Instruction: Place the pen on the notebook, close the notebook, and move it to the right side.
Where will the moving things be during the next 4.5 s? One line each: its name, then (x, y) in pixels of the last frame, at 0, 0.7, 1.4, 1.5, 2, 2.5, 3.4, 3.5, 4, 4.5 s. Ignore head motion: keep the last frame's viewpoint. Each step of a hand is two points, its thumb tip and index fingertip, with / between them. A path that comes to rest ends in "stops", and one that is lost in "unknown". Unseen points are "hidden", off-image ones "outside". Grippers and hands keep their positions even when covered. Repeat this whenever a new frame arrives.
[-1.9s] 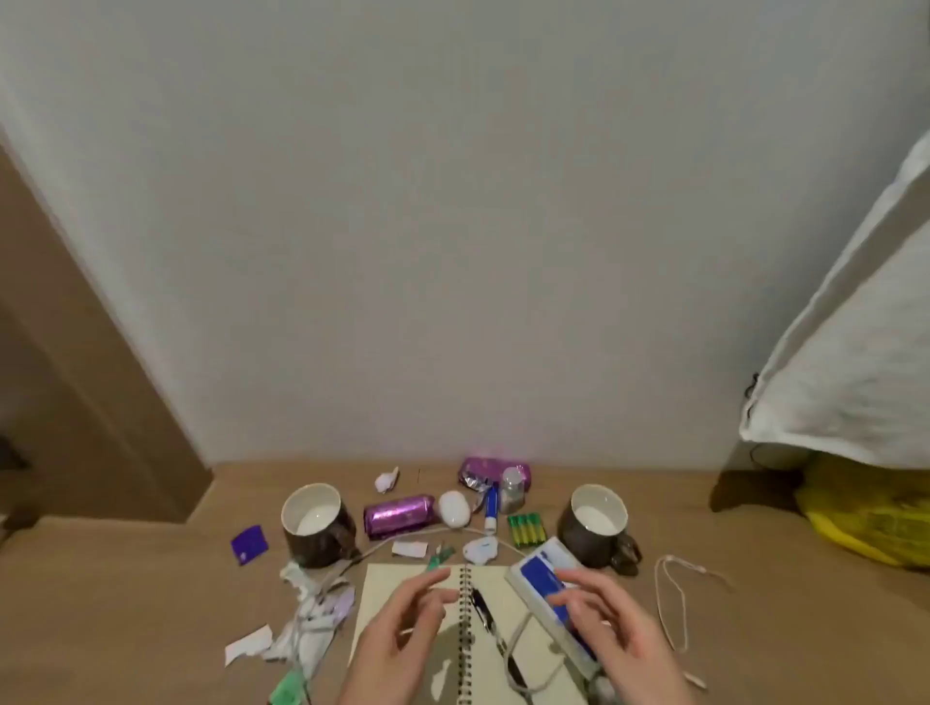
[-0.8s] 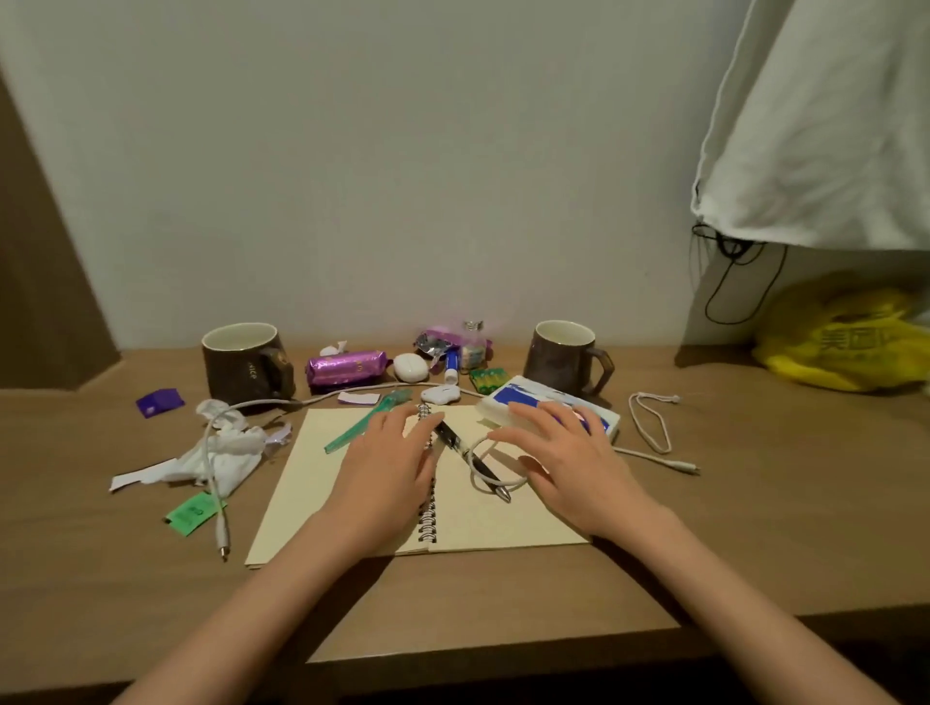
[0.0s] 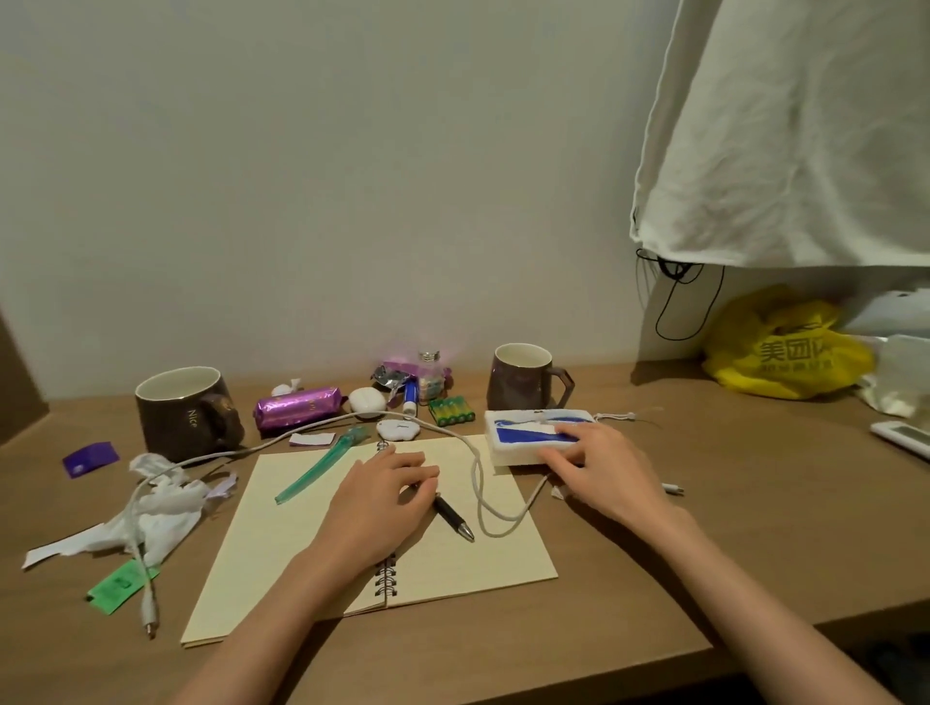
black pen: (445, 510) (445, 510) (445, 510) (445, 510) (445, 510) (445, 510) (445, 505) (460, 502) (475, 455) (432, 442)
blue and white tissue pack: (539, 435) (557, 438) (583, 425) stops
green wrapped toothbrush: (320, 467) (320, 467) (320, 467) (320, 467) (320, 464) (237, 468) (207, 480) stops
left hand: (434, 472)/(442, 460) (421, 470)/(437, 469) (402, 481)/(427, 447) (384, 472)/(405, 437) (286, 481)/(304, 452) (196, 485)/(222, 460) (389, 449)/(395, 437) (404, 452)/(406, 451) (424, 468)/(424, 454) (413, 455)/(419, 455)
right hand: (540, 452)/(545, 447) (491, 487)/(482, 430) (505, 456)/(499, 428) (489, 451)/(482, 422) (392, 496)/(388, 456) (396, 496)/(392, 458) (433, 516)/(447, 498) (447, 508)/(460, 502) (460, 440)/(458, 441) (436, 446)/(435, 441)

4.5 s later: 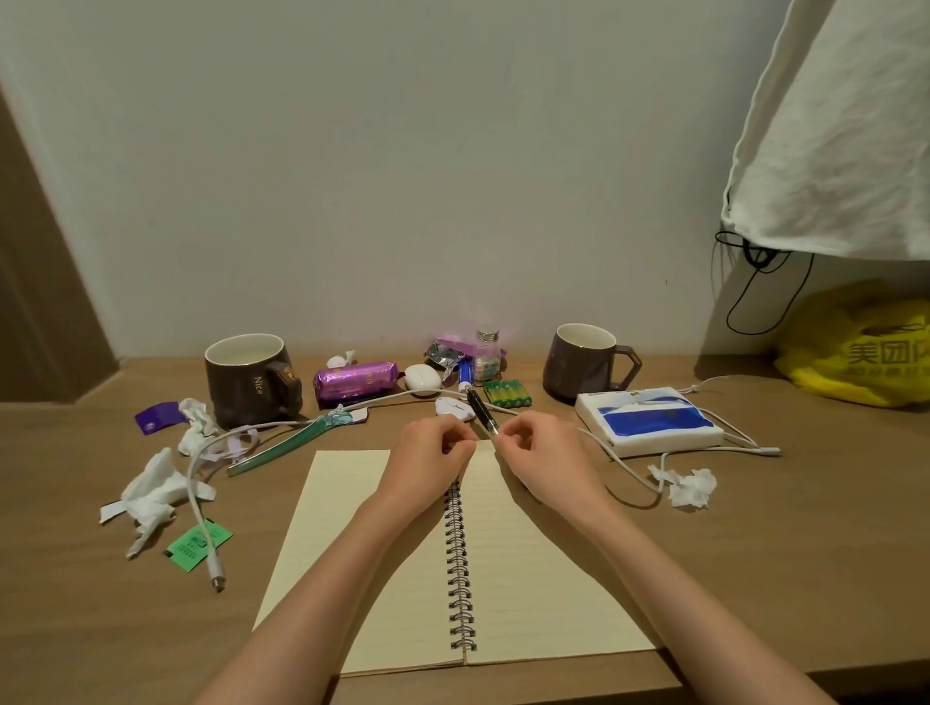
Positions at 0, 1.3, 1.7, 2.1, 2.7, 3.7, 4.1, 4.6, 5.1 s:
spiral notebook with tan cover: (458, 549) (458, 549) (458, 549) (458, 549) (448, 571) outside (430, 680) (467, 592) (464, 566)
black pen: (491, 426) (542, 475) (540, 466) (534, 469) (534, 469) (534, 469) (534, 469) hidden hidden
left hand: (473, 438)/(479, 439) (461, 432)/(465, 443) (425, 438)/(418, 409) (388, 517)/(362, 444) (353, 503)/(327, 451) (286, 498)/(338, 426) (414, 512)/(371, 396) (520, 617)/(515, 502) (439, 498)/(443, 467)
right hand: (498, 431)/(496, 425) (530, 469)/(538, 442) (523, 467)/(528, 444) (508, 502)/(510, 459) (506, 505)/(506, 461) (504, 497)/(508, 458) (478, 475)/(479, 436) (551, 462)/(538, 438) (486, 500)/(517, 445)

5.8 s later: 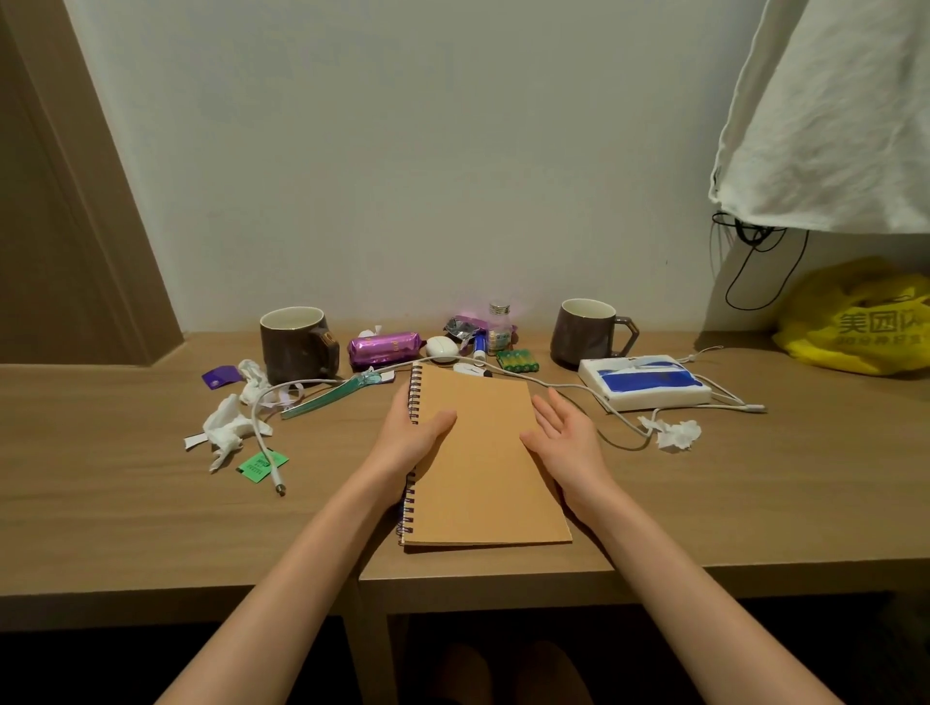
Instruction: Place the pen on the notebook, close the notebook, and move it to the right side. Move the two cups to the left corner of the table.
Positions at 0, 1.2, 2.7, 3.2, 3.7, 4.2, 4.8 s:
spiral notebook with tan cover: (478, 455) (743, 359) (768, 388) (767, 377) (743, 368) stops
left hand: (453, 409)/(429, 383) (679, 356)/(669, 321) (660, 409)/(682, 372) (660, 407)/(681, 374) (661, 406)/(683, 372) (661, 382)/(671, 360) (529, 417)/(533, 390)
right hand: (523, 439)/(552, 387) (832, 345)/(843, 328) (769, 399)/(771, 380) (764, 379)/(767, 372) (739, 367)/(738, 359) (754, 359)/(749, 347) (632, 339)/(639, 312)

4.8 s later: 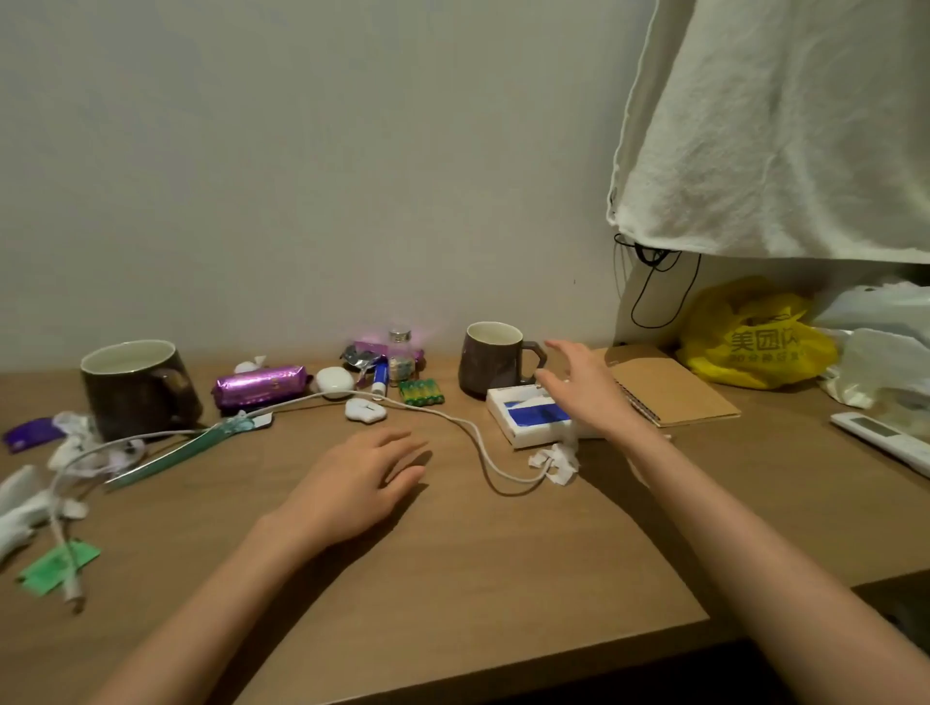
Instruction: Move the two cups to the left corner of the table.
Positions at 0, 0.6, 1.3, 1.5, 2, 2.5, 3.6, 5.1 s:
dark brown mug: (491, 359) (479, 357) (391, 313) (320, 317) (250, 329) (241, 321) (19, 345) outside
dark brown mug: (137, 390) (137, 390) (137, 390) (137, 390) (136, 384) (119, 358) outside outside
left hand: (424, 466)/(431, 432) (411, 473)/(422, 441) (190, 359)/(114, 297) (123, 375)/(16, 316) (171, 401)/(98, 347) (166, 373)/(96, 331) outside outside
right hand: (537, 368)/(544, 337) (509, 339)/(509, 359) (438, 290)/(432, 304) (373, 293)/(366, 311) (307, 309)/(302, 332) (301, 303)/(299, 320) (76, 319)/(88, 332) (7, 429)/(0, 414)

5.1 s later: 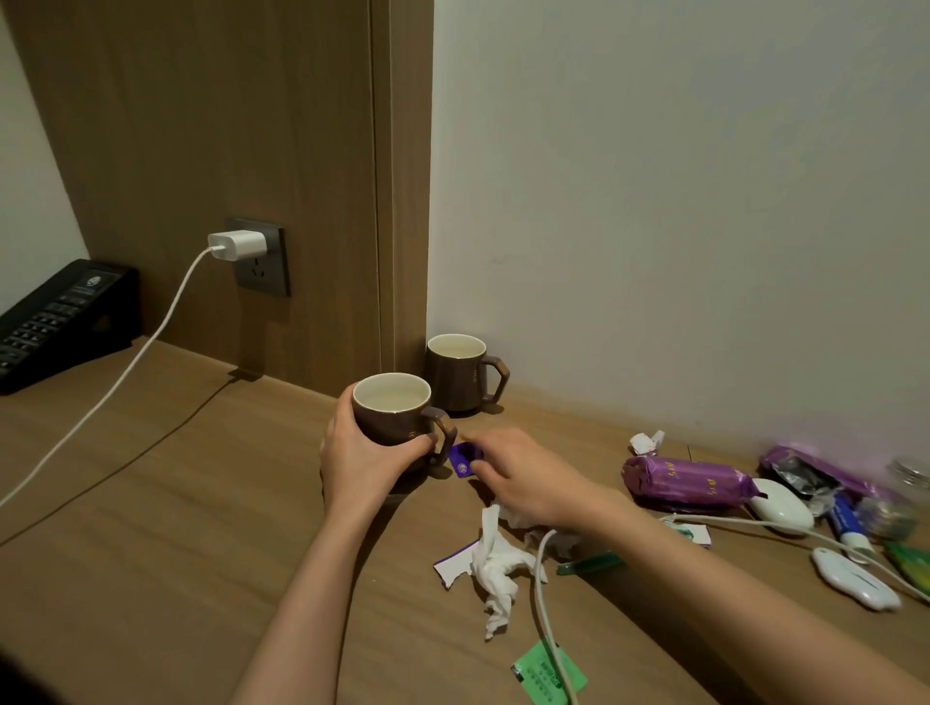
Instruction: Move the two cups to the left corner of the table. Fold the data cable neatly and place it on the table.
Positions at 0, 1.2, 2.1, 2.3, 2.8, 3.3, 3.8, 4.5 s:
green wrapped toothbrush: (593, 563) (593, 563) (593, 563) (593, 563) (593, 563) (593, 563) (593, 563) (724, 594)
long white data cable: (756, 525) (756, 525) (756, 525) (756, 525) (756, 525) (756, 525) (756, 525) (848, 548)
dark brown mug: (392, 414) (414, 414) (420, 401) (421, 400) (421, 402) (425, 411) stops
small purple packet: (464, 458) hidden (554, 475) stops
left hand: (431, 436)/(363, 383) (438, 455)/(378, 390) (444, 434)/(380, 386) (445, 434)/(381, 385) (446, 434)/(380, 386) (444, 402)/(408, 362) (680, 507)/(678, 471) (785, 610)/(790, 575)
right hand: (467, 456)/(456, 434) (463, 413)/(454, 394) (508, 378)/(504, 358) (512, 379)/(505, 362) (510, 375)/(505, 361) (616, 408)/(597, 378) (923, 569)/(887, 529) outside

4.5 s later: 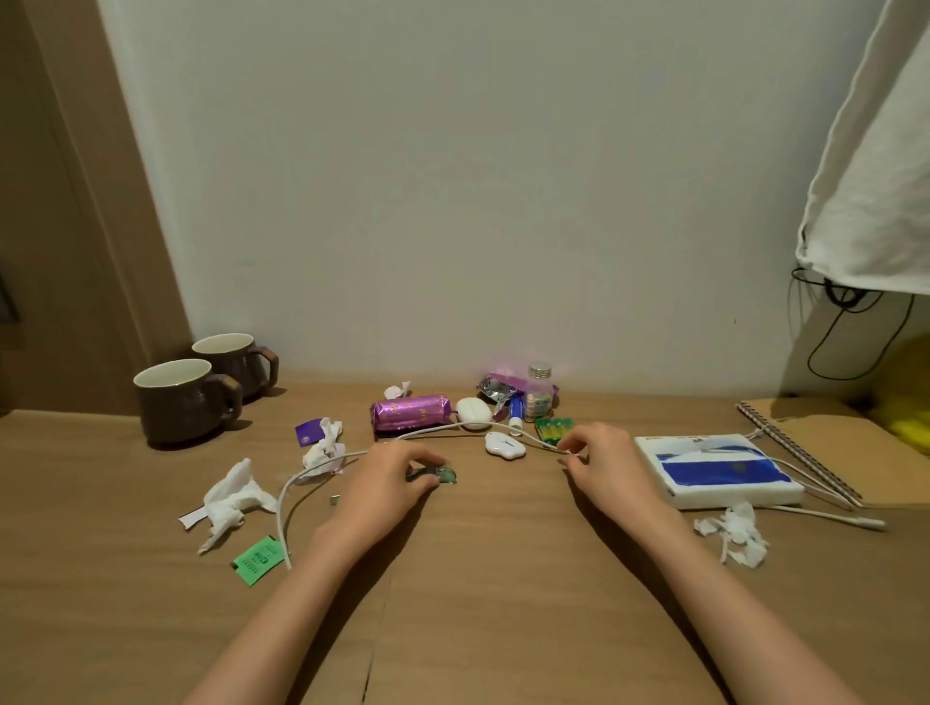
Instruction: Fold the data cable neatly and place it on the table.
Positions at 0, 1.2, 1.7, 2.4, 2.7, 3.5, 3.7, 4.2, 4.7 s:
green wrapped toothbrush: (414, 475) hidden (434, 489) stops
long white data cable: (501, 426) (528, 413) (492, 365) (475, 320) (494, 286) (508, 311) (525, 335) (540, 378) (539, 398)
left hand: (441, 471)/(449, 449) (515, 422)/(531, 377) (400, 362)/(414, 341) (374, 379)/(372, 331) (498, 344)/(499, 264) (500, 331)/(512, 321) (522, 349)/(537, 337) (545, 371)/(561, 399) (539, 396)/(552, 426)
right hand: (563, 451)/(555, 441) (541, 409)/(542, 411) (580, 395)/(568, 409) (581, 344)/(569, 359) (568, 330)/(556, 361) (553, 343)/(546, 350) (542, 344)/(540, 352) (559, 344)/(545, 356) (546, 366)/(529, 370)

